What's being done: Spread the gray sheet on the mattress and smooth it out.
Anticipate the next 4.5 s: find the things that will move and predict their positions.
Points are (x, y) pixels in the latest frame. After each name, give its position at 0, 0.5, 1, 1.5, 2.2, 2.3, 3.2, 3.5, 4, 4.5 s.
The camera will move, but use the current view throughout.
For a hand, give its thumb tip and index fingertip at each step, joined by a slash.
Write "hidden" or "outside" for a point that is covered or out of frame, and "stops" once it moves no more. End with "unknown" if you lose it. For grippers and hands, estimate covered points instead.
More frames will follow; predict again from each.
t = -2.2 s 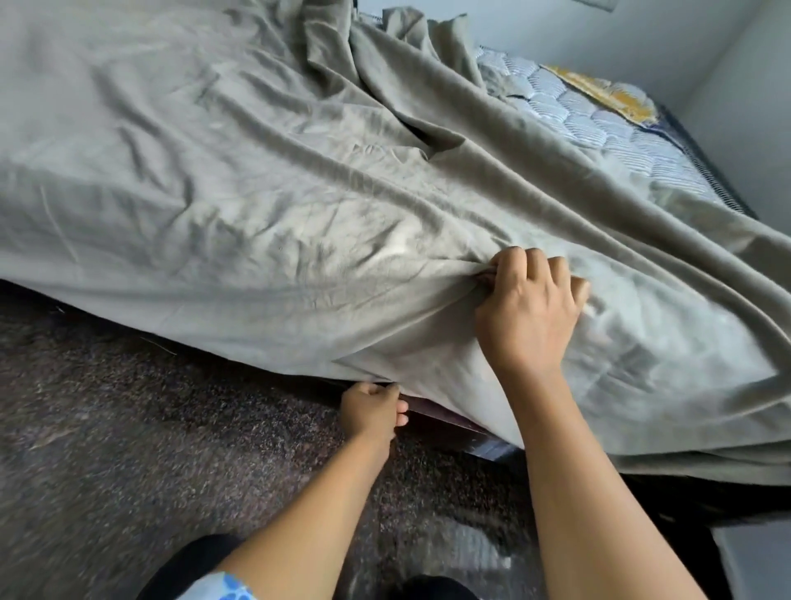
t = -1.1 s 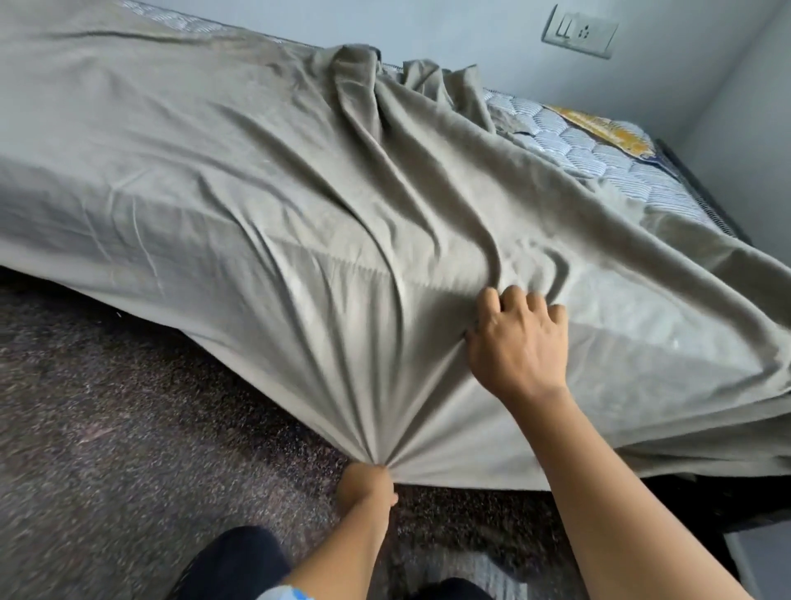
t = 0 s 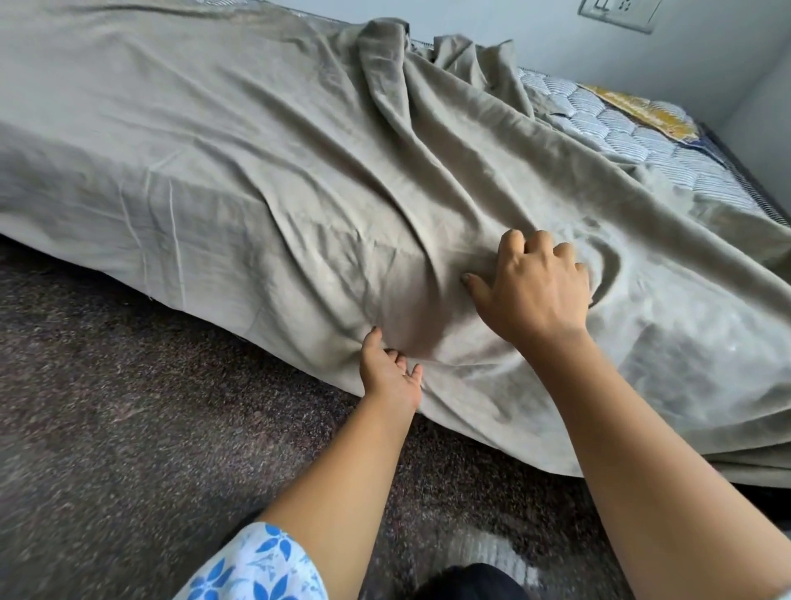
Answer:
gray bed sheet: (377, 229) (372, 218) (372, 163) (356, 200) (428, 206) (428, 206) (525, 256) (551, 249) (543, 253) (323, 218)
left hand: (378, 325)/(389, 345) (373, 336)/(395, 344) (383, 305)/(409, 308) (386, 316)/(427, 337) (544, 418)/(550, 435) (552, 416)/(557, 429) (586, 390)/(576, 412) (619, 416)/(627, 408) (609, 415)/(623, 427) (557, 424)/(554, 422)
right hand: (467, 273)/(516, 246) (484, 274)/(483, 273) (513, 213)/(495, 223) (497, 256)/(493, 255) (675, 371)/(714, 334) (687, 371)/(722, 333) (790, 374)/(771, 368) outside (785, 361)/(772, 350) (679, 422)/(738, 355)

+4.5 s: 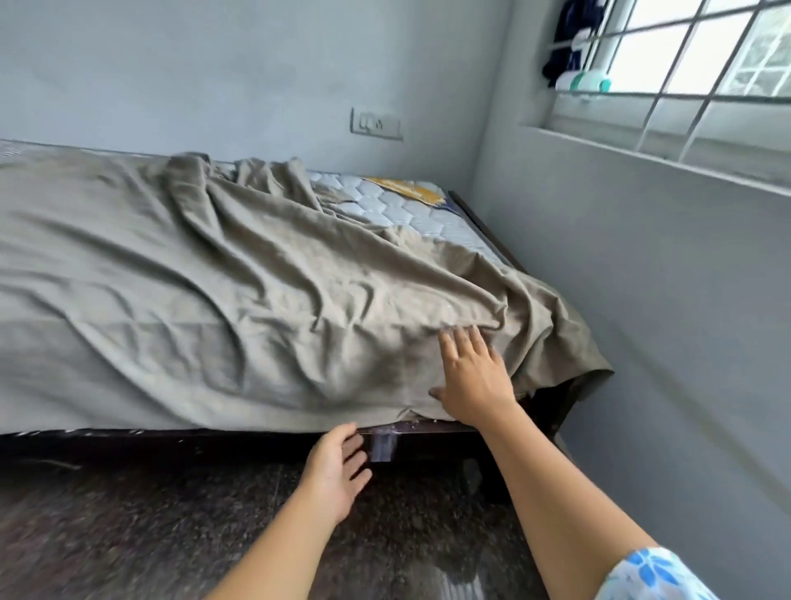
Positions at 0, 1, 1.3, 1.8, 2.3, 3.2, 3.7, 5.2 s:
left hand: (354, 426)/(360, 426) outside unknown
right hand: (430, 387)/(446, 328) outside/(37, 187) unknown

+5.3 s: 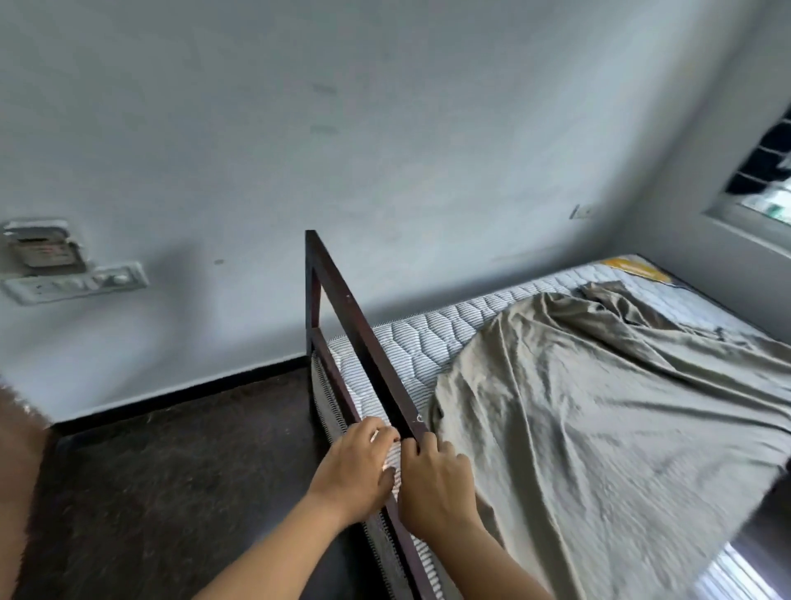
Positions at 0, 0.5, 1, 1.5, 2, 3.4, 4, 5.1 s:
gray bed sheet: (606, 414) (606, 414) (606, 414) (606, 414) (606, 414) (606, 414) (606, 414) (539, 465)
left hand: (394, 463)/(398, 432) (284, 371)/(292, 343) (274, 253)/(284, 238) (329, 221)/(352, 200) (376, 237)/(406, 222) (442, 326)/(460, 342) (459, 331)/(485, 350) (442, 398)/(453, 421)
right hand: (406, 484)/(413, 454) (332, 383)/(343, 349) (306, 274)/(319, 261) (324, 234)/(357, 237) (352, 246)/(381, 260) (371, 297)/(376, 319) (434, 350)/(438, 377) (439, 432)/(439, 437)

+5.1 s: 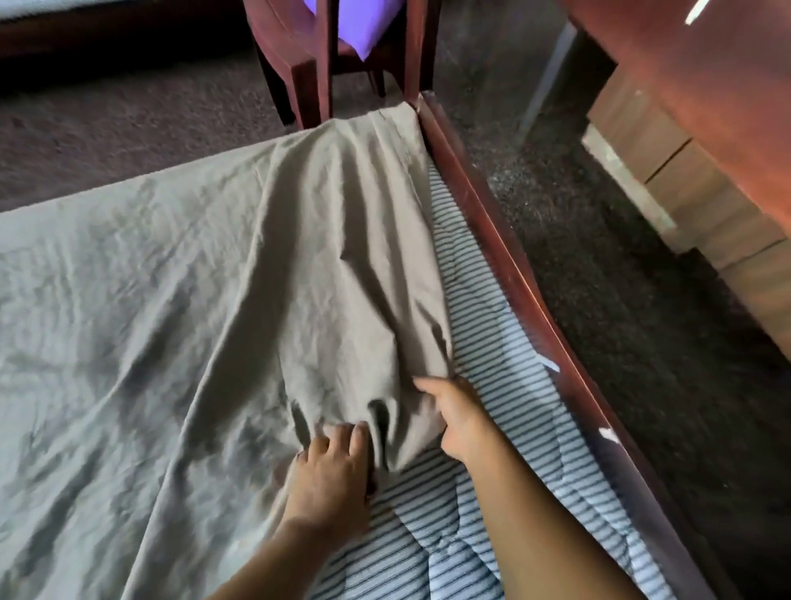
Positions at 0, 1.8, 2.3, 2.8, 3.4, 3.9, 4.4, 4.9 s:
gray bed sheet: (210, 359) (297, 394) hidden hidden hidden (319, 365) (293, 357) (293, 357)
left hand: (379, 479)/(363, 419) outside unknown
right hand: (406, 385)/(407, 375) (648, 595)/outside unknown

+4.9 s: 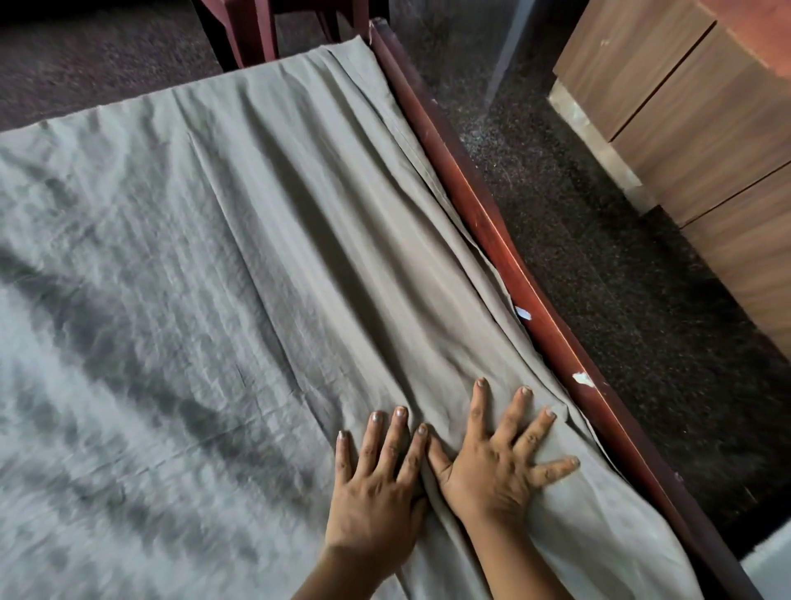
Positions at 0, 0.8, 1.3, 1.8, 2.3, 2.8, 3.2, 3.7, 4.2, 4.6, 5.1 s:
gray bed sheet: (235, 334) (235, 334) (235, 334) (235, 334) (289, 369) (298, 366) (310, 361) (318, 362) stops
left hand: (426, 521)/(417, 445) (407, 443)/(393, 392) outside/(430, 533) outside outside outside outside outside outside outside outside
right hand: (425, 433)/(480, 391) (409, 377)/(465, 326) (442, 441)/(480, 392) (506, 560)/(547, 512) (538, 588)/outside outside outside/(556, 585) outside outside outside outside

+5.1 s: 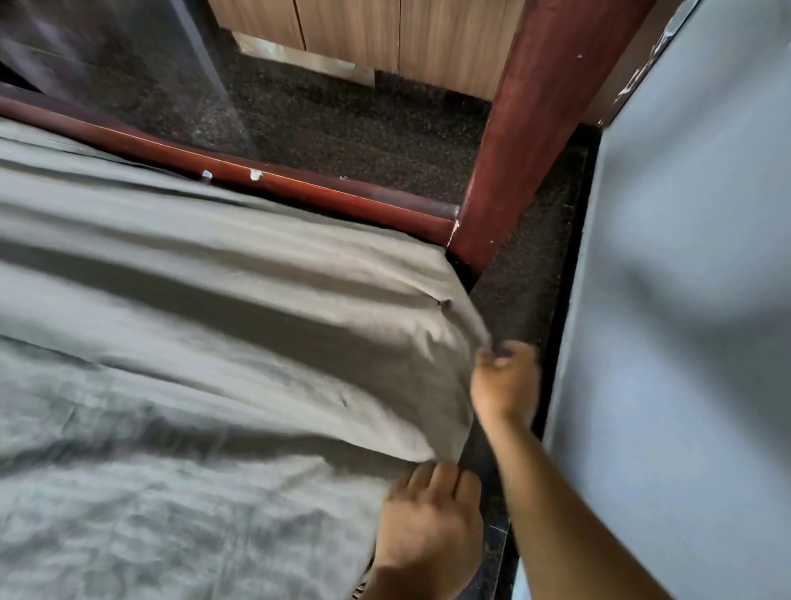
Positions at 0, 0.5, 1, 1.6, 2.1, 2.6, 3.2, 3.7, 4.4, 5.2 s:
gray bed sheet: (198, 371) (188, 371) (181, 372) (191, 385) (139, 440) (139, 440) (139, 440) (96, 467) (52, 518) outside
left hand: (467, 523)/(460, 513) (452, 521)/(454, 473) outside/(434, 543) (427, 548)/(424, 542) (237, 551)/(199, 519) outside outside outside outside outside
right hand: (487, 349)/(504, 348) (454, 345)/(458, 331) (399, 331)/(424, 326) (402, 347)/(408, 329) (176, 465)/(186, 400) outside outside outside outside outside

